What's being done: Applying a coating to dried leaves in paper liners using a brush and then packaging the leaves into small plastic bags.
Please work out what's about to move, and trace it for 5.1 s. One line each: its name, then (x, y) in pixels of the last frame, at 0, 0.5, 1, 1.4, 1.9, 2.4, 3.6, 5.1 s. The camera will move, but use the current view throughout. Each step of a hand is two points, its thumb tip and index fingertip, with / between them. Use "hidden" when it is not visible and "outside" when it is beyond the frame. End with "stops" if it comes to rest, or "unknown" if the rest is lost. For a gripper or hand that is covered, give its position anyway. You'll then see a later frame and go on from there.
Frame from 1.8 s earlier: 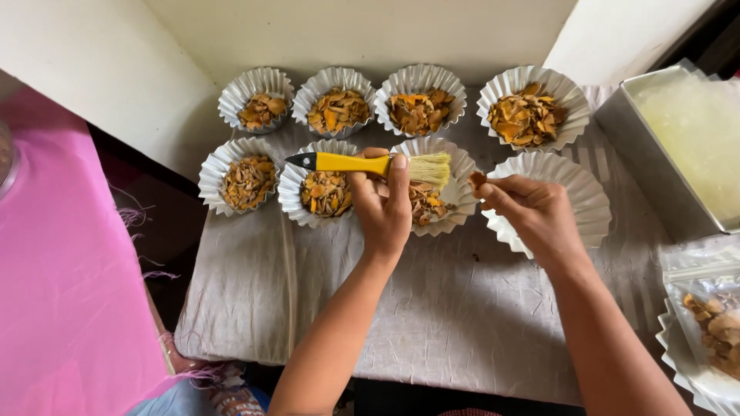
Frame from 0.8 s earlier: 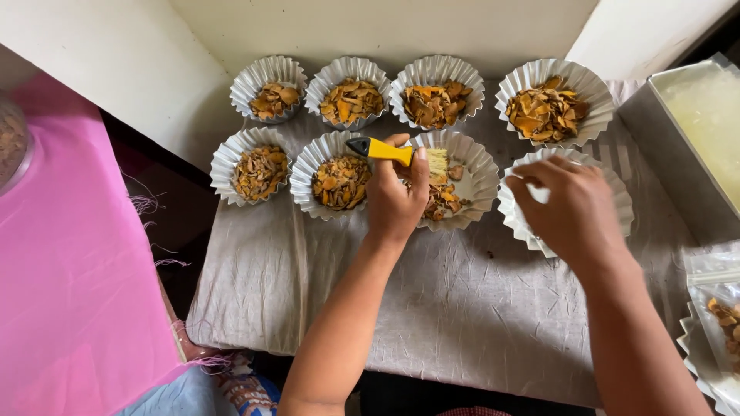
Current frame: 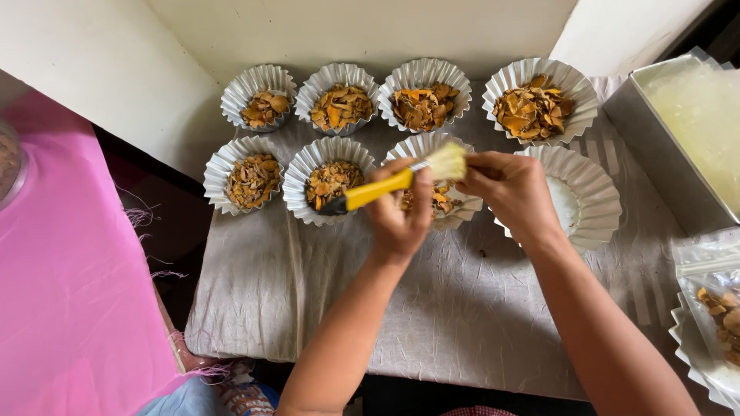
yellow-handled brush: (393, 183) (400, 170) (377, 167) (365, 170) (366, 161) (450, 175) (443, 166) (396, 173)
fluted silver liner: (432, 180) (432, 180) (432, 180) (432, 180) (432, 180) (433, 182) (479, 190) (466, 188)
wide fluted silver liner: (555, 199) (555, 199) (555, 199) (555, 199) (555, 199) (554, 199) (604, 202) (597, 199)
dried leaf piece: hidden hidden hidden (444, 156) (469, 166) hidden hidden hidden
left hand: (424, 171)/(408, 157) (424, 166)/(415, 157) (403, 154)/(391, 146) (403, 158)/(393, 149) (397, 155)/(390, 149) (433, 189)/(445, 182) (471, 178)/(467, 148) (429, 162)/(435, 159)
right hand: (461, 174)/(458, 158) (506, 180)/(503, 169) (427, 189)/(437, 186) (444, 165)/(441, 155) (481, 164)/(481, 154) (493, 248)/(501, 214) (526, 207)/(526, 189) (473, 162)/(471, 161)

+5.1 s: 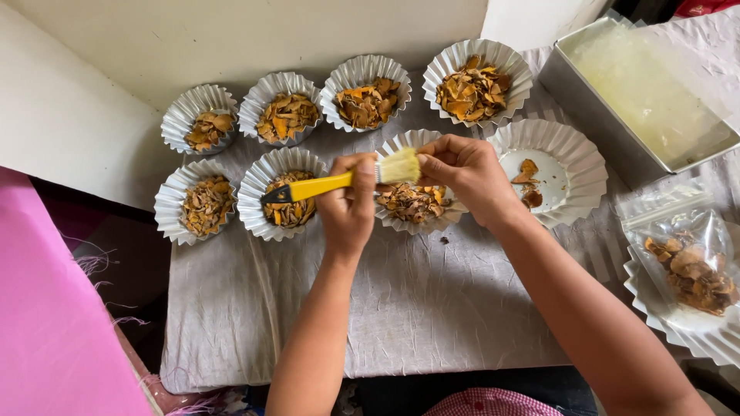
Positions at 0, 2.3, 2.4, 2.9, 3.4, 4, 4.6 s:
yellow-handled brush: (341, 180) hidden (336, 390) (337, 185) (337, 192) (358, 188) (343, 184)

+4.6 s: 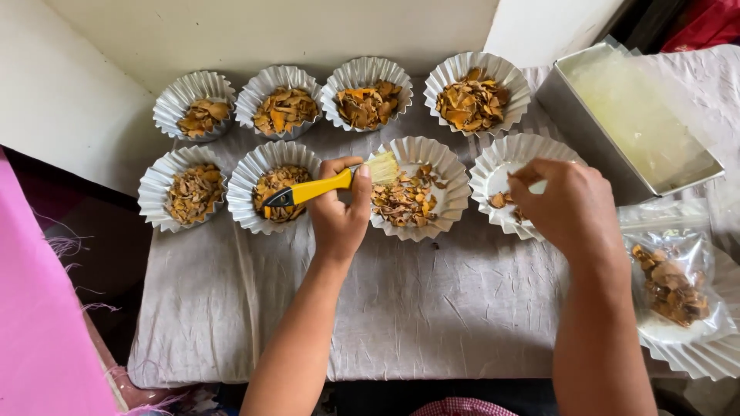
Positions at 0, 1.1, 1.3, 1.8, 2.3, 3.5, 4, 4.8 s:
yellow-handled brush: (332, 185) (334, 189) (331, 194) (344, 187) (334, 189) (337, 196) (344, 191) (343, 197)
left hand: (365, 171)/(361, 166) (364, 172)/(358, 162) (365, 178)/(360, 169) (381, 178)/(378, 170) (369, 174)/(363, 165) (380, 179)/(373, 167) stops
right hand: (515, 184)/(515, 190) (402, 203)/(403, 196) (413, 183)/(411, 173) (432, 181)/(428, 176) (426, 202)/(428, 194) (420, 180)/(421, 167) (497, 170)/(498, 153) (426, 173)/(423, 167)

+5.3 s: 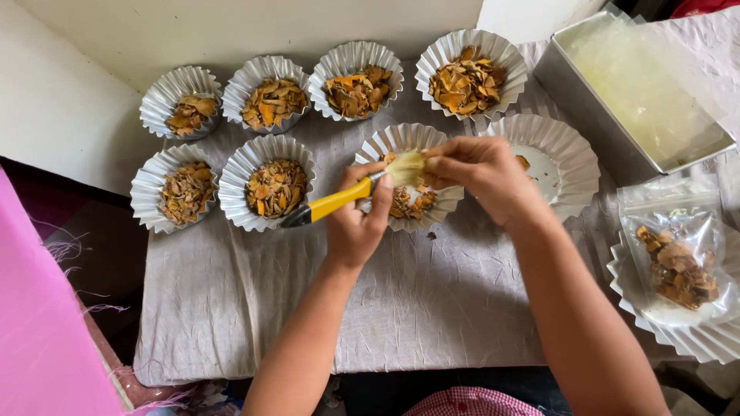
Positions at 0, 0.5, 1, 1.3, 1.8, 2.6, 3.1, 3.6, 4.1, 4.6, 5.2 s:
yellow-handled brush: (354, 192) (341, 188) (339, 191) (348, 189) (337, 186) (324, 186) (329, 181) (330, 178) (322, 174) (327, 174) (321, 180)
dried leaf piece: hidden hidden hidden (425, 156) (499, 152) hidden hidden hidden hidden hidden hidden
left hand: (390, 183)/(387, 170) (373, 170)/(365, 157) (372, 172)/(363, 157) (387, 179)/(382, 166) (371, 173)/(365, 159) (356, 165)/(347, 152) (367, 170)/(368, 158) (371, 166)/(370, 158) (362, 163)/(359, 156) stops
right hand: (432, 162)/(428, 157) (457, 174)/(459, 164) (425, 194)/(431, 197) (420, 170)/(417, 146) (505, 153)/(502, 134) (399, 183)/(398, 172) (422, 156)/(420, 145) (430, 157)/(430, 146) (438, 187)/(433, 169) (407, 207)/(403, 196) (416, 166)/(414, 162)

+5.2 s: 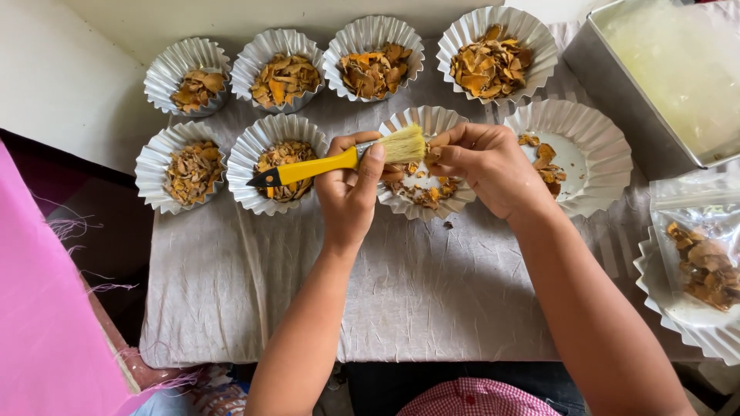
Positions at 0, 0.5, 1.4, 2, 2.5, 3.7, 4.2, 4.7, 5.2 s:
yellow-handled brush: (336, 163) (325, 158) (317, 161) (342, 163) (330, 160) (335, 165) (345, 165) (334, 162) (336, 163)
pinch of dried leaves: (431, 151) (518, 126) hidden hidden hidden hidden hidden hidden hidden
pinch of dried leaves: hidden hidden hidden (431, 142) (486, 122) hidden hidden hidden hidden
left hand: (379, 149)/(380, 140) (365, 144)/(365, 137) (353, 141)/(352, 131) (388, 151)/(387, 144) (369, 146)/(368, 140) (374, 149)/(371, 138) (386, 153)/(383, 144) (375, 147)/(372, 137) (376, 150)/(373, 140)
right hand: (436, 151)/(433, 148) (531, 127)/(524, 124) (402, 179)/(410, 169) (429, 144)/(427, 137) (497, 125)/(487, 118) (427, 177)/(429, 175) (444, 154)/(438, 147) (440, 172)/(441, 157) (435, 161)/(428, 153)

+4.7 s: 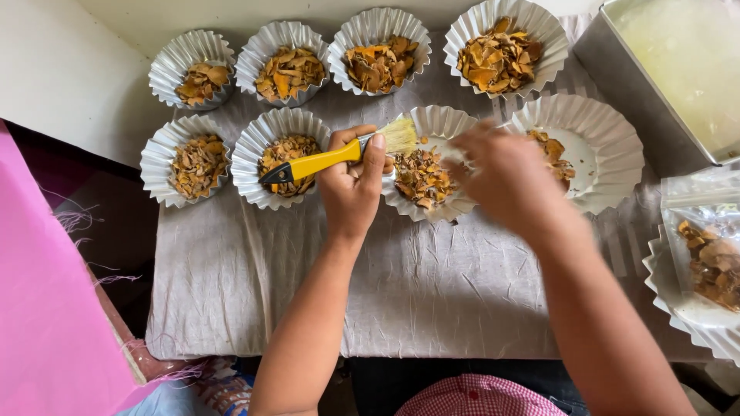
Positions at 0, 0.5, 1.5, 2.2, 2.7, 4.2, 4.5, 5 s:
yellow-handled brush: (339, 156) (341, 157) (349, 168) (339, 168) (341, 166) (346, 157) stops
left hand: (380, 141)/(377, 130) (381, 144)/(378, 134) (389, 153)/(384, 140) (377, 145)/(369, 134) (379, 146)/(372, 134) (389, 146)/(387, 139) stops
right hand: (445, 167)/(446, 152) (440, 156)/(434, 147) (497, 140)/(493, 120) (407, 195)/(418, 168) (419, 186)/(417, 171) (546, 158)/(552, 150) (521, 135)/(528, 118) (446, 194)/(457, 190)

